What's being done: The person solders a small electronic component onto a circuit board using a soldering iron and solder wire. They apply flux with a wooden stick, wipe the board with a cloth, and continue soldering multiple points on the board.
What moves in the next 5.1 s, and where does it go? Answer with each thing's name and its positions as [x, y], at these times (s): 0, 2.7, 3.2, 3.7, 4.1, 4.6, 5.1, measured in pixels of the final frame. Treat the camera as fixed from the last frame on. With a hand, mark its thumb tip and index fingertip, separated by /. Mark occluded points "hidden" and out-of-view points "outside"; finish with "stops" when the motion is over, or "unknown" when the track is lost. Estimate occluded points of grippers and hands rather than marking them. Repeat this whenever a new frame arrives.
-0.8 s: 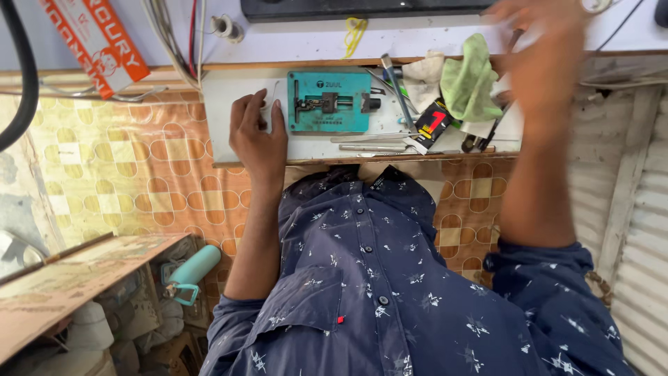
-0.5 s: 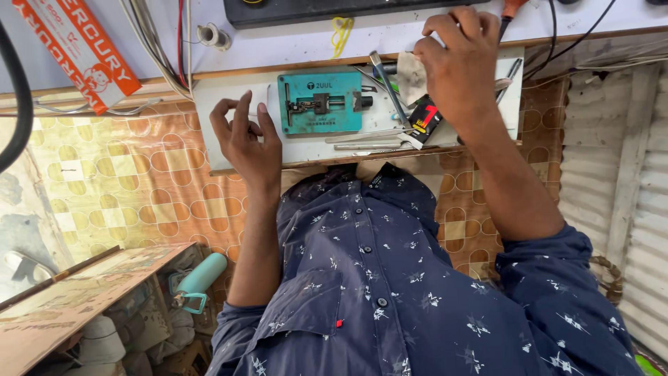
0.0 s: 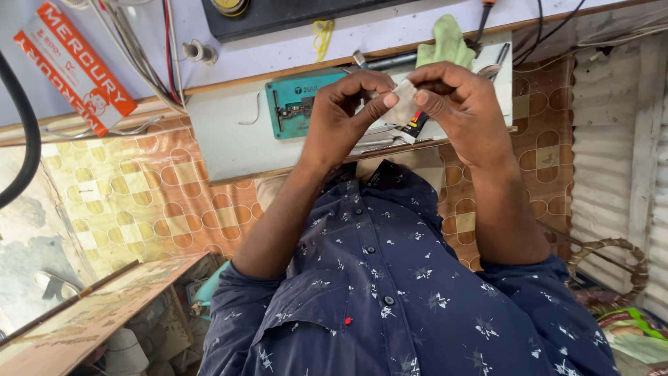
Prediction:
white wiping cloth: [403, 101] hidden hidden hidden [325, 106] [313, 99] [309, 108]
left hand: [399, 97]/[396, 92] [254, 139]/[232, 131] [255, 139]/[238, 130] [278, 139]/[267, 125] [295, 128]/[282, 105] [302, 115]/[293, 100] [301, 112]/[293, 98]

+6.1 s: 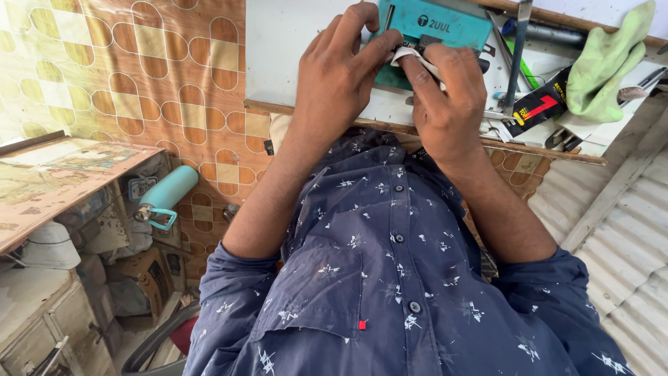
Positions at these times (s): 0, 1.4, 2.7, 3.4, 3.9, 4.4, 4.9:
white wiping cloth: [410, 54] [537, 47] [558, 45] stops
yellow flux jar: hidden hidden outside [401, 138] [388, 108] [388, 104] [349, 77]
yellow jar lid: hidden hidden hidden [430, 96] [406, 57] [399, 47] [338, 20]
thin wooden stick: hidden hidden hidden hidden hidden [438, 118] [439, 77]
left hand: [388, 54]/[395, 33] [386, 56]/[390, 29] [321, 41]/[319, 6] [389, 82]/[416, 66] [385, 69]/[399, 50] [370, 57]/[394, 47] [302, 40]/[333, 28]
right hand: [419, 78]/[406, 51] [552, 48]/[564, 46] outside [476, 149]/[443, 78] [422, 137]/[433, 126] [447, 120]/[463, 121] [458, 89]/[467, 85]

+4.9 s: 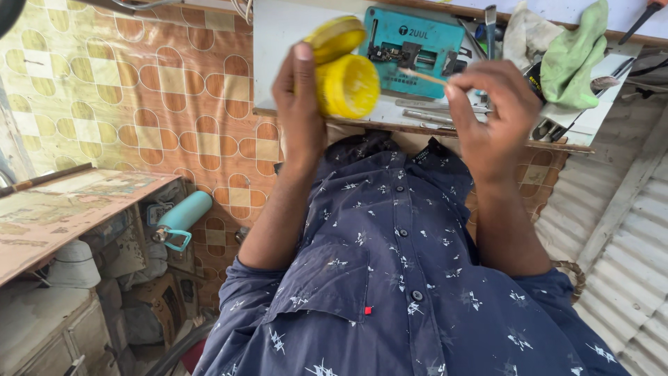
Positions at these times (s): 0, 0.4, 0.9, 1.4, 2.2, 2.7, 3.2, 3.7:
yellow flux jar: [345, 87] [319, 94] [322, 91] [323, 90] [325, 90] [350, 99] [391, 132] [388, 97]
yellow jar lid: [334, 39] [304, 50] [310, 50] [312, 51] [313, 50] [350, 53] [414, 91] [420, 75]
thin wooden stick: [424, 76] [415, 61] [413, 62] [411, 65] [412, 62] [398, 111] [393, 133] hidden
left hand: [300, 52]/[328, 43] [268, 69]/[291, 47] [276, 69]/[298, 45] [277, 67]/[299, 50] [280, 65]/[301, 50] [315, 61]/[335, 54] [376, 58]/[413, 88] [350, 43]/[398, 55]
right hand: [442, 86]/[450, 81] [434, 69]/[443, 68] [430, 72]/[439, 70] [428, 73]/[439, 72] [428, 71]/[439, 70] [420, 113]/[427, 111] [456, 89]/[401, 53] [386, 127]/[406, 63]

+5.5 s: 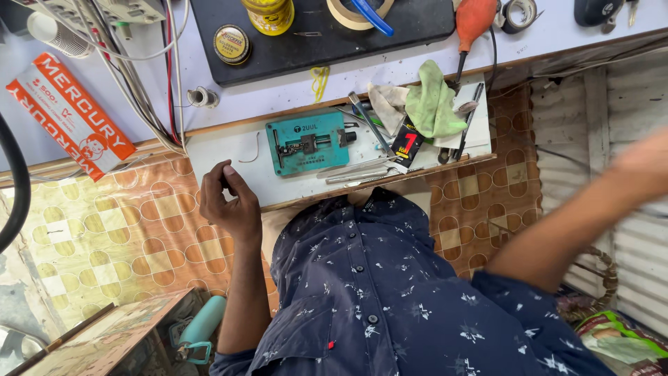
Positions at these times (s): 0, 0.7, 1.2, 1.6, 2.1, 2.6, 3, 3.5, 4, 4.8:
blue-grey soldering iron: hidden [473, 65] [473, 67] [475, 70] [477, 73] [477, 100] [383, 170] [371, 173] stops
left hand: [225, 166]/[229, 164] [216, 170]/[221, 168] [217, 170]/[223, 168] [218, 170]/[224, 168] [218, 169]/[224, 168] [225, 168]/[229, 163] [271, 160]/[259, 151] [301, 156]/[294, 136] stops
right hand: outside [450, 37]/[459, 35] [447, 43]/[460, 35] [446, 43]/[458, 36] [447, 41]/[459, 37] [468, 95]/[471, 78] [358, 166]/[369, 151] [346, 172]/[362, 153] stops

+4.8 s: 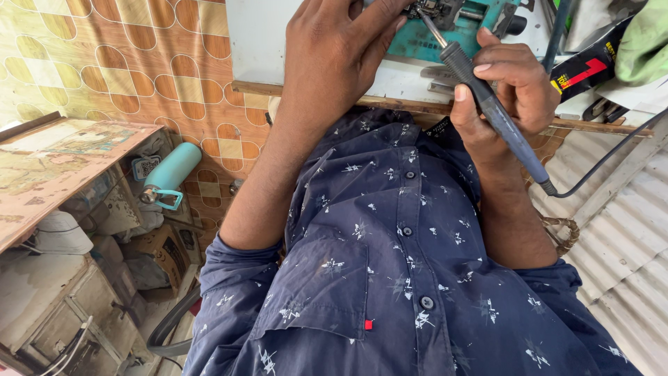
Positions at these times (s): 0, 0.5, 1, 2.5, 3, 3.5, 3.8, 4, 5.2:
blue-grey soldering iron: [487, 102] [489, 103] [490, 101] [503, 98] [498, 101] [495, 101] [493, 100] [494, 99] [508, 106]
left hand: [396, 21]/outside [395, 22]/outside [396, 24]/outside [401, 20]/[402, 1] [397, 21]/outside [402, 19]/[401, 3] [397, 21]/outside [400, 20]/[400, 1] [400, 22]/[397, 5]
right hand: [454, 87]/[486, 66] [457, 88]/[491, 65] [457, 85]/[486, 65] [473, 83]/[499, 63] [468, 82]/[493, 62] [464, 85]/[492, 63] [464, 83]/[490, 61] [464, 83]/[492, 61] [470, 72]/[514, 63]

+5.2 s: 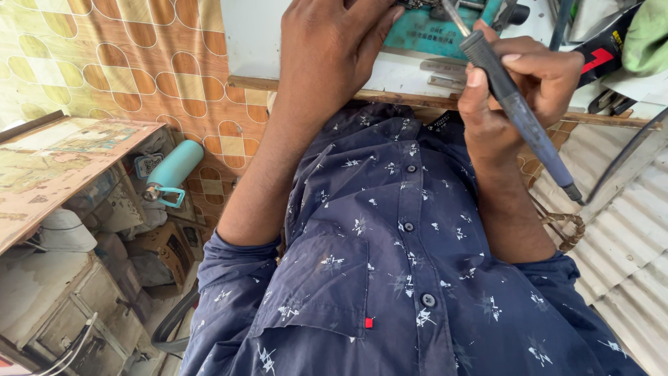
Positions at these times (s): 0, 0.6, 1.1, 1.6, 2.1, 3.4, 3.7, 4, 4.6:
blue-grey soldering iron: [510, 99] [489, 101] [498, 100] [504, 97] [503, 96] [508, 98] [511, 95] [504, 99] [497, 98]
right hand: [471, 64]/[516, 55] [451, 71]/[489, 64] [457, 65]/[498, 59] [467, 64]/[501, 58] [463, 67]/[497, 60] [469, 63]/[498, 59] [471, 65]/[505, 54] [474, 73]/[501, 51] [458, 71]/[486, 55]

